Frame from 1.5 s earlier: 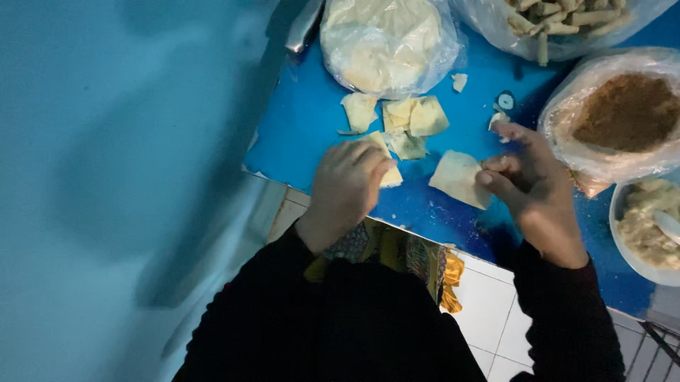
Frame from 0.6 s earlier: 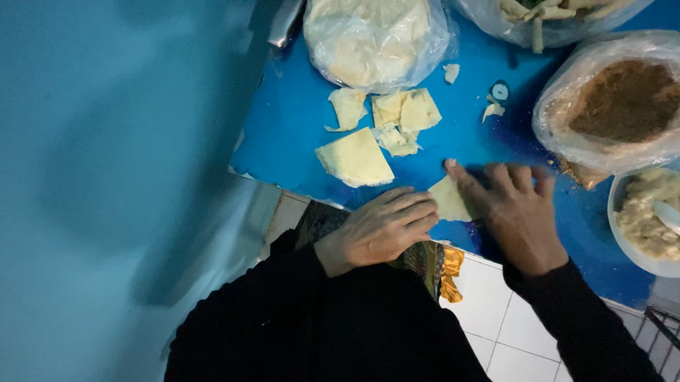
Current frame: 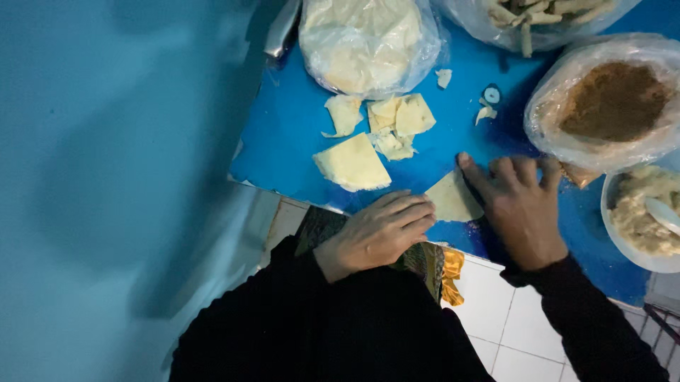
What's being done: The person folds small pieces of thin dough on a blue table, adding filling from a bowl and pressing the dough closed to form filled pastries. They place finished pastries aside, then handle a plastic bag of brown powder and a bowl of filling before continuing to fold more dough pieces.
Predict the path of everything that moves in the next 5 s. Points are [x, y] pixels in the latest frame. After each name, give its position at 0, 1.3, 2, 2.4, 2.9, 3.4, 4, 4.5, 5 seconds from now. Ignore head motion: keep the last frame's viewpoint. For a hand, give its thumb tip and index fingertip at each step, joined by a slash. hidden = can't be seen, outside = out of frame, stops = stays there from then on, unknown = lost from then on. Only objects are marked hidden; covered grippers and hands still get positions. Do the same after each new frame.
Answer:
thin dough wrapper: [454, 198] [441, 196] [456, 195] [459, 197] [453, 183] [456, 182] [455, 178] [454, 187] [448, 170]
left hand: [424, 241]/[432, 220] [423, 204]/[414, 195] [434, 216]/[440, 202] [425, 226]/[442, 208] [433, 206]/[446, 192] [436, 204]/[446, 192] [432, 196]/[437, 187] [431, 219]/[438, 192] [386, 156]/[388, 122]
right hand: [483, 187]/[461, 158] [446, 199]/[457, 187] [481, 204]/[490, 190] [486, 207]/[494, 179] [455, 216]/[457, 184] [462, 205]/[469, 176] [466, 203]/[467, 179] [471, 222]/[471, 187] [460, 177]/[470, 127]

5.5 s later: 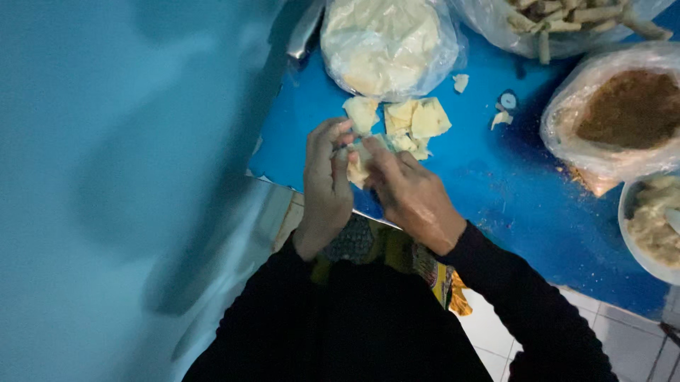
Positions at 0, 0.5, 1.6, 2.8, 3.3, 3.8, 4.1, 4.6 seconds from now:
thin dough wrapper: [359, 164] [369, 154] [454, 204] [452, 208] [448, 209] [448, 210] [453, 207] [453, 208]
left hand: [342, 148]/[348, 124] [376, 180]/[378, 171] [432, 246]/[432, 224] stops
right hand: [374, 184]/[372, 136] [392, 167]/[387, 119] [579, 241]/[611, 206] [617, 255]/[644, 242] [475, 210]/[450, 180] [470, 215]/[448, 182] [488, 208]/[477, 193] [593, 110]/[633, 75]

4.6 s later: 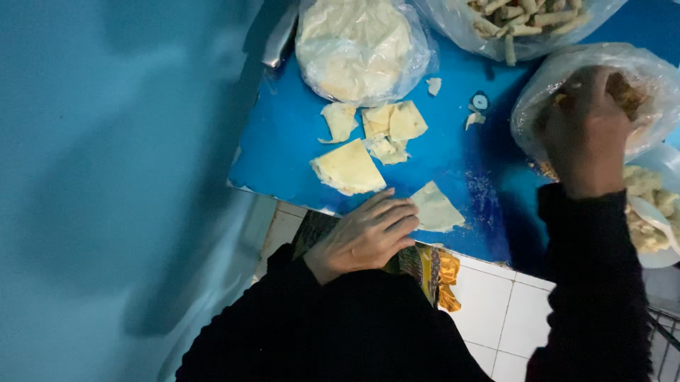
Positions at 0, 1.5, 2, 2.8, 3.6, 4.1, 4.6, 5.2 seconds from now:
thin dough wrapper: [435, 209] [434, 208] [434, 206] [434, 196] [432, 202] [434, 189] hidden hidden
left hand: [412, 246]/[417, 222] [412, 222]/[412, 213] [408, 237]/[428, 216] [419, 221]/[424, 213] [420, 215]/[421, 205] [433, 208]/[424, 158] [332, 176]/[336, 146] [356, 190]/[360, 178]
right hand: [560, 108]/[593, 74] [460, 214]/[466, 195] [457, 225]/[463, 191] [445, 221]/[447, 194] [444, 215]/[453, 177] [448, 215]/[444, 171] [464, 139]/[469, 90] [374, 168]/[379, 127]

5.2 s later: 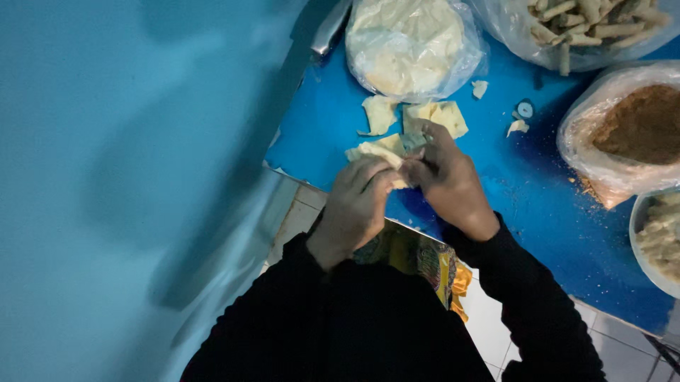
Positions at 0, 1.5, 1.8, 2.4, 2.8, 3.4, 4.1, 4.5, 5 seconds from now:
thin dough wrapper: [385, 156] [479, 214] [565, 183] [467, 222] [466, 222] [463, 222] [456, 222] [467, 223] [467, 222]
thin dough wrapper: hidden [451, 207] [389, 160] stops
left hand: [387, 186]/[393, 174] [437, 185]/[432, 181] [376, 153]/[371, 142] [437, 255]/[443, 233] [435, 252]/[443, 232] [436, 245]/[443, 233] [435, 244]/[443, 231] [436, 244]/[443, 232] [437, 239]/[447, 221]
right hand: [408, 166]/[418, 125] [499, 209]/[528, 184] [547, 216]/[586, 199] [586, 264]/[615, 225] [619, 271]/[641, 250] [490, 240]/[468, 205] [480, 227]/[466, 195] [626, 180]/[608, 166] [594, 132]/[629, 92]

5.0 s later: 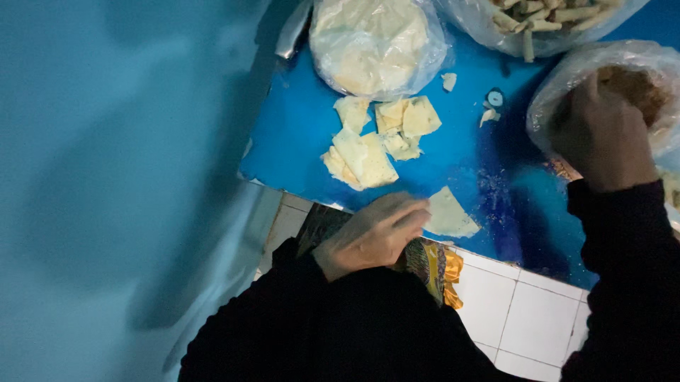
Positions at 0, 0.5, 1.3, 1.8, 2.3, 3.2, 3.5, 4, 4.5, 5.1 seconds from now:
thin dough wrapper: [448, 214] [443, 215] [447, 214] [444, 212] [442, 206] [443, 203] [446, 200] [448, 198] [443, 205] hidden
left hand: [422, 234]/[429, 215] [419, 220]/[411, 215] [424, 230]/[433, 215] [415, 238]/[436, 220] [417, 233]/[435, 223] [425, 229]/[433, 218] [434, 212]/[437, 210] [427, 216]/[429, 207] [440, 236]/[445, 191] [416, 200]/[416, 160]
right hand: [562, 114]/[591, 73] [464, 218]/[472, 204] [465, 227]/[479, 205] [456, 234]/[470, 208] [448, 229]/[457, 212] [453, 226]/[458, 214] [455, 217]/[466, 190] [457, 216]/[469, 199] [458, 236]/[459, 195] [616, 135]/[668, 94]

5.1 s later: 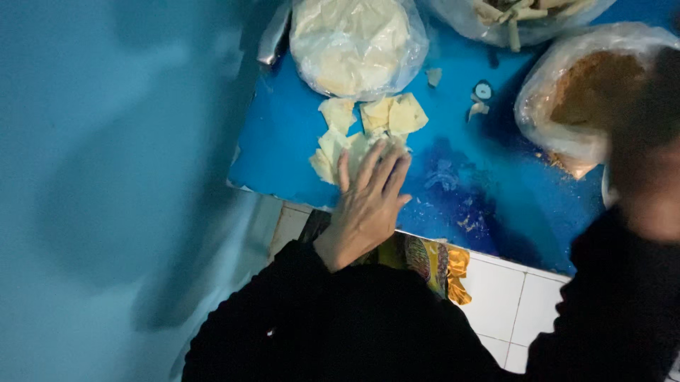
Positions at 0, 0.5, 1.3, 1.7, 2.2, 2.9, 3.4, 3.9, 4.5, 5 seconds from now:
thin dough wrapper: [339, 151] [339, 151] [339, 151] [339, 151] [339, 151] [361, 165] [367, 148] [439, 191] [441, 212] [433, 214]
plastic bag of brown powder: [593, 92] [593, 92] [593, 92] [603, 91] [594, 73] [588, 75] stops
plastic bowl of pale filling: [648, 196] [655, 194] [623, 221] [622, 219] [610, 205] stops
left hand: [409, 198]/[406, 158] [411, 200]/[408, 167] [426, 197]/[429, 165] [578, 130]/[546, 125] [545, 92]/[537, 79] [361, 151]/[368, 145] [328, 154]/[327, 145] [394, 190]/[406, 172] [437, 239]/[433, 217] [419, 242]/[428, 219]
right hand: [610, 121]/[660, 76] [674, 229]/outside [669, 249]/outside [670, 233]/[669, 221] [655, 209]/[679, 208] [445, 188]/[467, 146] [397, 155]/[413, 108] [475, 226]/[455, 181] [492, 214]/[478, 188] [458, 221]/[435, 192]

